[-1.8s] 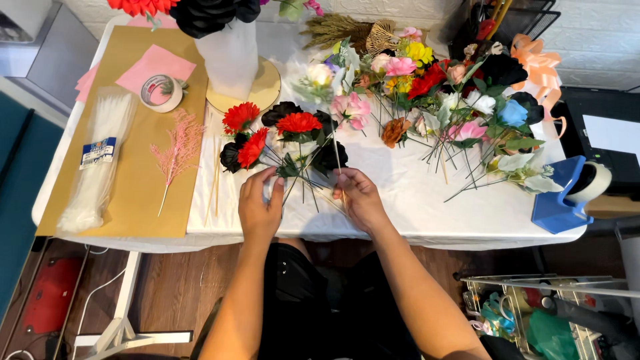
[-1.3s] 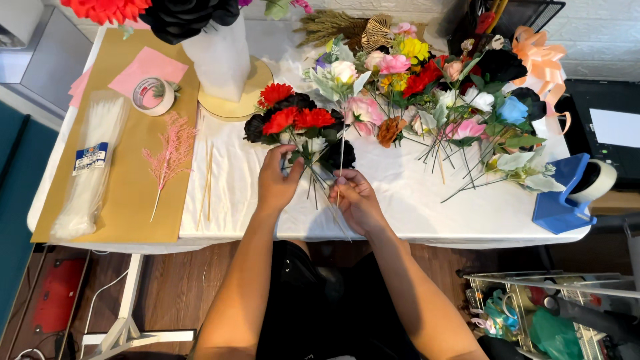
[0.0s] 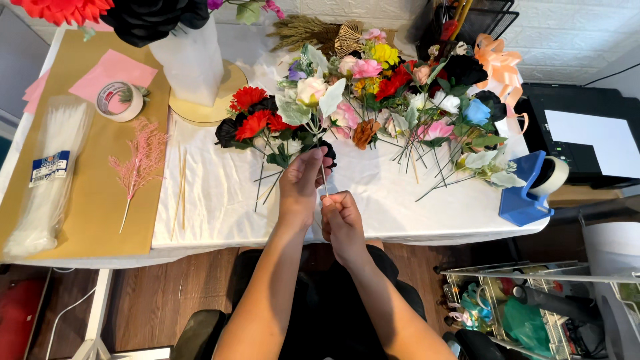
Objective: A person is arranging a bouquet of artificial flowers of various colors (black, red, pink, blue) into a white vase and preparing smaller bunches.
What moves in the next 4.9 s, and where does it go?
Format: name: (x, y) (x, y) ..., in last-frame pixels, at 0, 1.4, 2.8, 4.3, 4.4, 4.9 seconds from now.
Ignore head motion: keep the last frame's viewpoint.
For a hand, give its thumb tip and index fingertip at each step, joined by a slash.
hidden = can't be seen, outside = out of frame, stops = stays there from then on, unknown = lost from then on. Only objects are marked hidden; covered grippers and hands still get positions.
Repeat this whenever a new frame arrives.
cream rose with pale green leaves: (311, 91) (340, 47) outside (355, 115) (349, 114) (326, 124)
wooden skewer: (324, 180) (347, 153) (318, 163) (318, 215) stops
left hand: (319, 153)/(325, 148) (345, 109)/(348, 107) (315, 174)/(326, 187) (305, 169)/(292, 154) (312, 166)/(298, 151) (331, 161)/(327, 157)
right hand: (328, 200)/(323, 202) (351, 181)/(346, 182) (391, 63)/(376, 63) (345, 164)/(347, 164) (343, 162)/(344, 162) (326, 168)/(325, 168)

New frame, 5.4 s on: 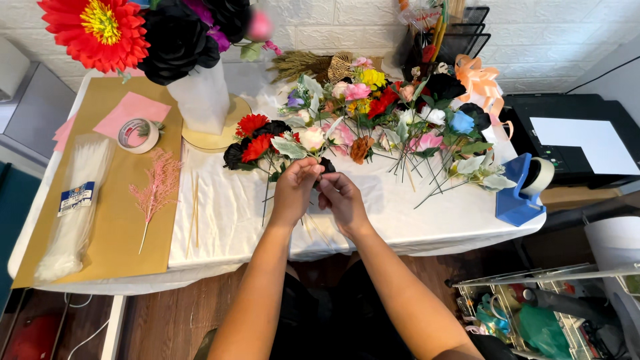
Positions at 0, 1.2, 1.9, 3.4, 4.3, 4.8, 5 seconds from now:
cream rose with pale green leaves: (311, 139) (311, 121) (372, 95) (325, 77) stops
wooden skewer: (318, 227) (318, 227) (318, 227) hidden (313, 196) (194, 193) (194, 194)
left hand: (318, 167)/(318, 162) (325, 159)/(327, 155) (323, 174)/(315, 158) (291, 201)/(279, 197) (315, 206)/(312, 198) (199, 205)/(195, 202) (195, 208)/(185, 206)
right hand: (323, 179)/(319, 180) (332, 174)/(328, 176) (366, 151)/(361, 149) (317, 167)/(311, 161) (315, 223)/(316, 206) (323, 217)/(322, 205) (324, 214)/(323, 205)

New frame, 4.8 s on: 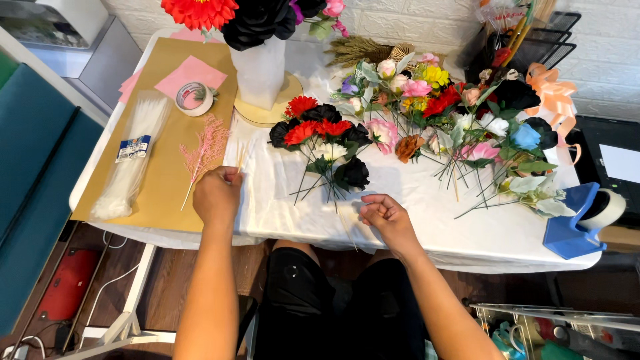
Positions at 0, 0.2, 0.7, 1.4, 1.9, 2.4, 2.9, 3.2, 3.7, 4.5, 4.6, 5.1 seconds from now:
red gerbera stem: (300, 132) (300, 132) (300, 132) (291, 138) (286, 125) (379, 128) (364, 146) (367, 150) (363, 150) (468, 119) (462, 119) (462, 124)
left hand: (242, 178)/(239, 175) (238, 180)/(228, 176) (260, 184)/(253, 178) (323, 172)/(315, 172) (314, 169)/(310, 166) (360, 184)/(357, 170) (369, 167)/(367, 163) (366, 168)/(366, 164) (372, 171)/(369, 170) (347, 196)/(345, 192) (344, 194)/(343, 191) (335, 190)/(335, 187)
right hand: (361, 211)/(362, 200) (362, 209)/(362, 200) (349, 213)/(351, 206) (339, 218)/(341, 214) (339, 208)/(345, 202) (357, 188)/(348, 189) (358, 193)/(352, 192) (366, 188)/(360, 187) (371, 186)/(370, 182) (458, 166)/(459, 163) (455, 168)/(457, 164) (458, 175)/(460, 175)

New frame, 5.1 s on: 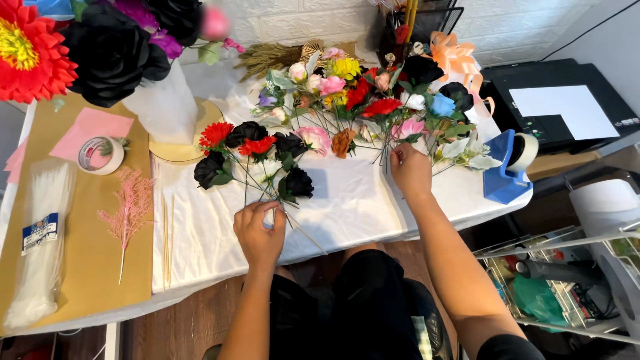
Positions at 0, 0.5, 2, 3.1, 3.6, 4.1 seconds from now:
red gerbera stem: (381, 107) (392, 118) stops
red gerbera stem: (257, 146) (257, 146) (213, 143) (282, 171) (276, 176) (391, 113)
left hand: (278, 208)/(276, 205) (275, 207)/(274, 204) (245, 195)/(243, 192) (288, 189)/(287, 175) (291, 188)/(296, 190) (272, 193)/(262, 182)
right hand: (393, 155)/(395, 154) (399, 163)/(405, 163) (277, 188)/(285, 169) (299, 210)/(298, 209) (303, 212)/(301, 208) (379, 182)/(379, 180)

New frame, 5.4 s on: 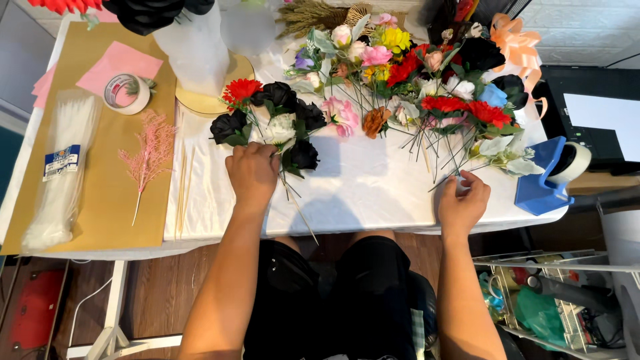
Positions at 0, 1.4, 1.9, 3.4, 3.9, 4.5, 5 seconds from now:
pink peony stem: (340, 115) (234, 3) (334, 76) (344, 55) (392, 22) (332, 149) (322, 147)
wooden skewer: hidden (260, 99) (330, 166) (328, 181) (326, 182) (334, 147) (341, 114)
left hand: (276, 157)/(273, 153) (270, 119)/(270, 113) (329, 174)/(331, 165) (328, 184)/(329, 180) (327, 183)/(328, 175) (331, 172)/(331, 159) (339, 167)/(330, 151)
right hand: (452, 179)/(462, 175) (452, 179)/(460, 175) (367, 144)/(364, 135) (340, 89)/(336, 87) (383, 65)/(379, 62) (340, 167)/(339, 164) (339, 170)/(342, 170)

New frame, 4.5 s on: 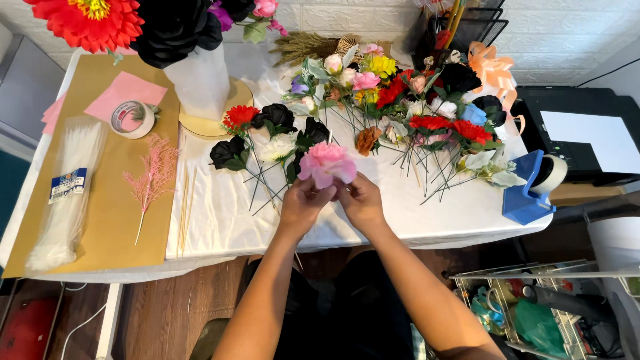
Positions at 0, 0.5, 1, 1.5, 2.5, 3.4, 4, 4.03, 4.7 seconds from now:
pink peony stem: (326, 165) (317, 163) (314, 163) (311, 163) (382, 111) (383, 121) stops
wooden skewer: (327, 164) (333, 133) (332, 133) (327, 134) (330, 186) (325, 178) (316, 176) (315, 177) (176, 191)
left hand: (326, 187)/(325, 174) (333, 181)/(324, 167) (329, 172)/(320, 168) (326, 170)/(317, 163) (332, 191)/(333, 178) (327, 185)/(330, 174) (321, 174)/(319, 168) (320, 175)/(320, 170) (174, 210)/(168, 210)
right hand: (334, 182)/(333, 179) (333, 184)/(336, 185) (328, 180)/(333, 168) (335, 177)/(329, 160) (384, 136)/(386, 132) (381, 151)/(388, 146) (326, 205)/(324, 200) (325, 206)/(323, 201) (310, 214)/(309, 211)

